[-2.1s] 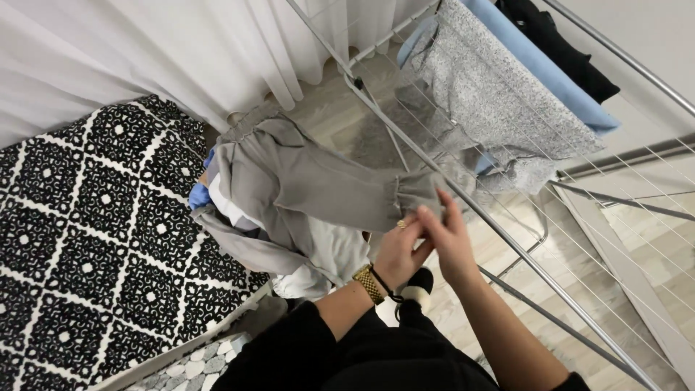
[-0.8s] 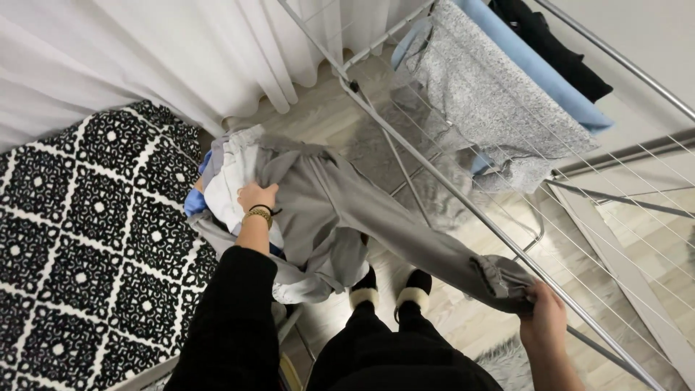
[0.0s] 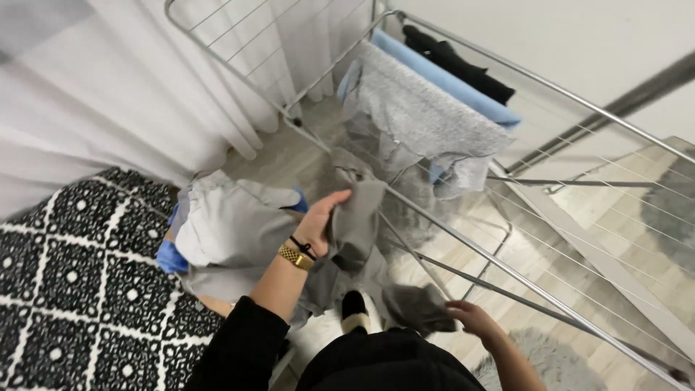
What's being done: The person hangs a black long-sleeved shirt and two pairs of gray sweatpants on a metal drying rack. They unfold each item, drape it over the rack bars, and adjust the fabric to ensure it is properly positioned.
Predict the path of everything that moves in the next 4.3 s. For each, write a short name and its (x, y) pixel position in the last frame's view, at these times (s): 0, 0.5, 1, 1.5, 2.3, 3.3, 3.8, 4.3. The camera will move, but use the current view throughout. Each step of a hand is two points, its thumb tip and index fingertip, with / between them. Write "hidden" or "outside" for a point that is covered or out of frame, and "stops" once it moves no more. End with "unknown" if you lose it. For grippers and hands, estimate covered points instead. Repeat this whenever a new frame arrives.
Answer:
dark gray sweatpants: (353, 250) (440, 234) (495, 222) (555, 234) (629, 285) (588, 267) (655, 257) (606, 220)
left hand: (343, 192)/(355, 194) (446, 206)/(455, 218) (496, 172)/(507, 180) (476, 143)/(494, 136) outside (645, 231)/(589, 185) (592, 164)/(569, 143) (628, 67)/(658, 15)
right hand: (450, 310)/(444, 303) (499, 236)/(478, 226) (581, 221)/(587, 209) outside outside outside outside outside

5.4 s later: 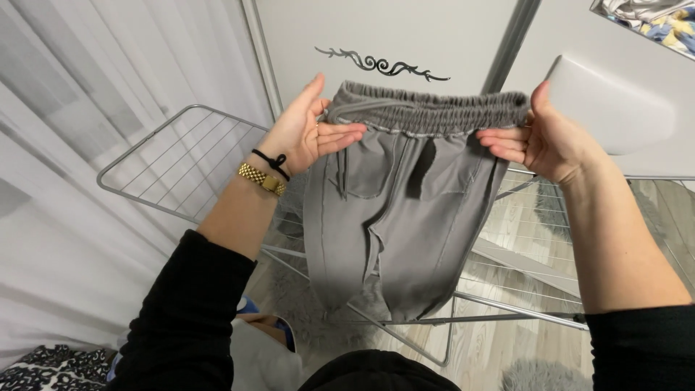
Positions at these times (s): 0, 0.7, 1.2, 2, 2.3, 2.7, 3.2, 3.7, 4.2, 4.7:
dark gray sweatpants: (400, 195) (386, 213) (438, 137) (290, 135) (264, 159) (258, 175) (261, 183) (265, 183) stops
left hand: (324, 76)/(325, 103) (336, 147)/(330, 141) (400, 74)/(407, 57) (251, 104)/(247, 90) (225, 155)/(219, 143) (220, 183)/(215, 175) (221, 189)/(213, 184) (225, 190)/(213, 188) (226, 183)/(212, 191) (245, 202)/(226, 193)
right hand: (536, 83)/(490, 125) (482, 142)/(473, 135) unknown

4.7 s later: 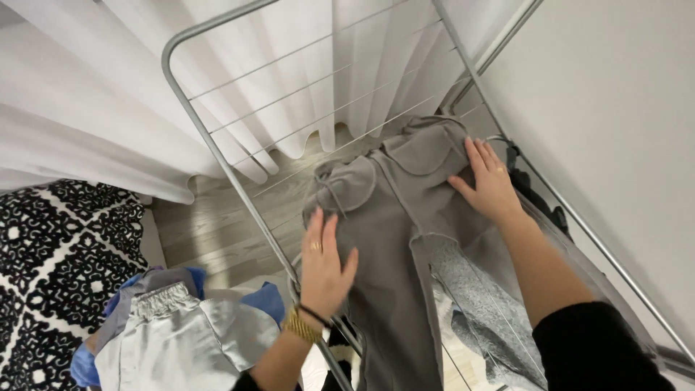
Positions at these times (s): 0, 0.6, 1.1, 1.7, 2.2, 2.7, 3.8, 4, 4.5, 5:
dark gray sweatpants: (410, 228) (409, 226) (405, 226) (442, 273) (520, 324) (457, 277) (394, 193) (383, 195) (394, 194) (373, 211)
left hand: (354, 249)/(335, 215) (378, 375)/(357, 344) outside outside outside (198, 341)/(250, 258) (264, 113)/(271, 90) (262, 144)/(274, 123) (299, 222)/(306, 208) (338, 281)/(336, 262)
right hand: (450, 178)/(466, 140) (544, 254)/(560, 230) (597, 305)/(609, 284) (660, 340)/(655, 341) outside outside (694, 122)/(661, 105) (653, 125)/(631, 116) (574, 159)/(560, 151) (508, 202)/(517, 199)

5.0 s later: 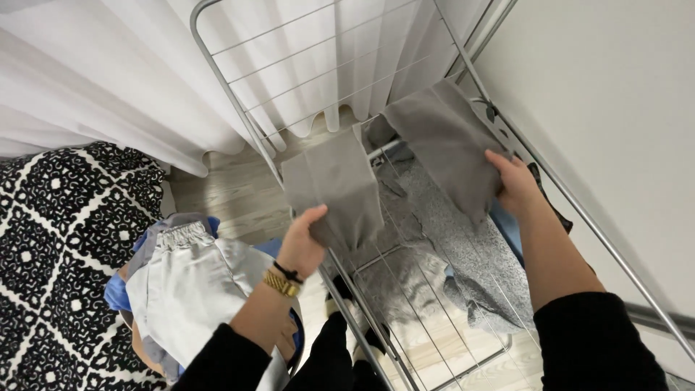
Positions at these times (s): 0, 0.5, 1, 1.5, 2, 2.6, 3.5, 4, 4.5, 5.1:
dark gray sweatpants: (364, 152) (364, 163) (374, 160) (377, 161) (372, 163) (376, 156) (403, 141) (409, 143) (414, 145) (420, 143)
left hand: (331, 202)/(331, 195) (379, 240)/(369, 226) (393, 244)/(376, 233) (389, 243)/(373, 244) (384, 241)/(390, 258) (350, 155)/(360, 148) (355, 158)/(358, 153) (357, 153)/(356, 151) (359, 149)/(354, 154) (352, 152)/(347, 147)
right hand: (481, 145)/(493, 149) (499, 160)/(507, 159) (503, 172)/(512, 166) (444, 199)/(445, 188) (398, 246)/(393, 241) (407, 247)/(401, 240) (415, 245)/(409, 242) stops

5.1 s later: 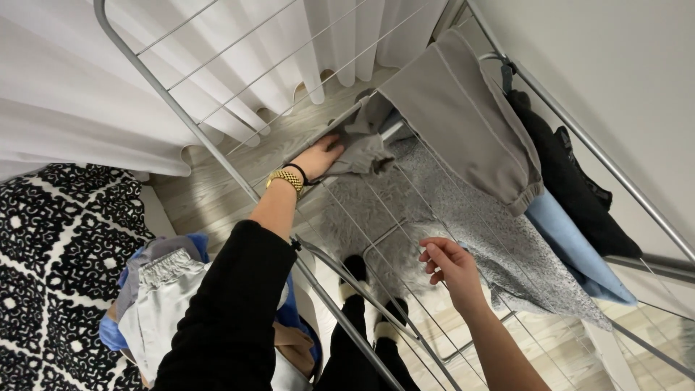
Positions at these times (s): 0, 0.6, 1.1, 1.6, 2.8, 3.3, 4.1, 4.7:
dark gray sweatpants: (424, 119) (427, 118) (445, 119) (445, 119) (439, 111) (427, 100) (420, 88) (399, 80)
left hand: (344, 145)/(336, 137) (338, 158)/(330, 139) (365, 140)/(362, 137) (440, 84)/(450, 73) (420, 85)/(422, 77) (406, 101)/(413, 82) (416, 97)/(417, 94) (396, 118)/(387, 121)

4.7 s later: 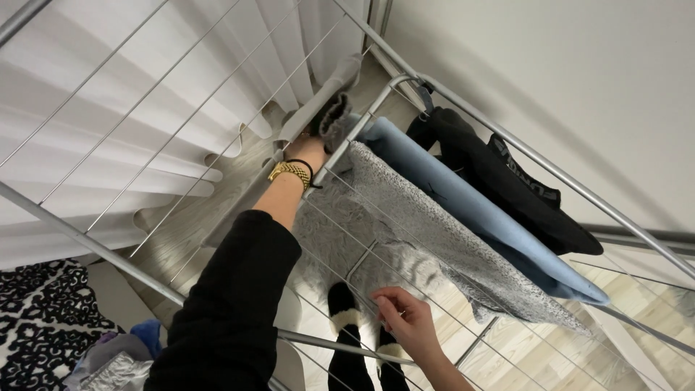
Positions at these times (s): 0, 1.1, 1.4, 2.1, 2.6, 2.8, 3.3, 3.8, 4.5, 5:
dark gray sweatpants: (320, 117) (319, 122) (318, 131) (295, 165) (276, 184) (276, 190) (281, 201) stops
light gray sweatpants: (119, 376) (119, 376) (119, 376) (119, 376) (119, 376) (119, 376) (119, 376) (119, 376) (119, 376) (224, 376)
left hand: (329, 154)/(320, 159) (323, 150)/(320, 137) (319, 148)/(319, 141) (266, 210)/(258, 187) (245, 237)/(200, 215) (244, 245)/(196, 222) (259, 286)/(214, 264) (252, 379)/(206, 366) outside outside
right hand: (381, 300)/(371, 299) (379, 303)/(369, 302) (383, 313)/(373, 311) (412, 344)/(401, 343) (420, 366)/(409, 364) (423, 369)/(412, 368) outside outside outside outside

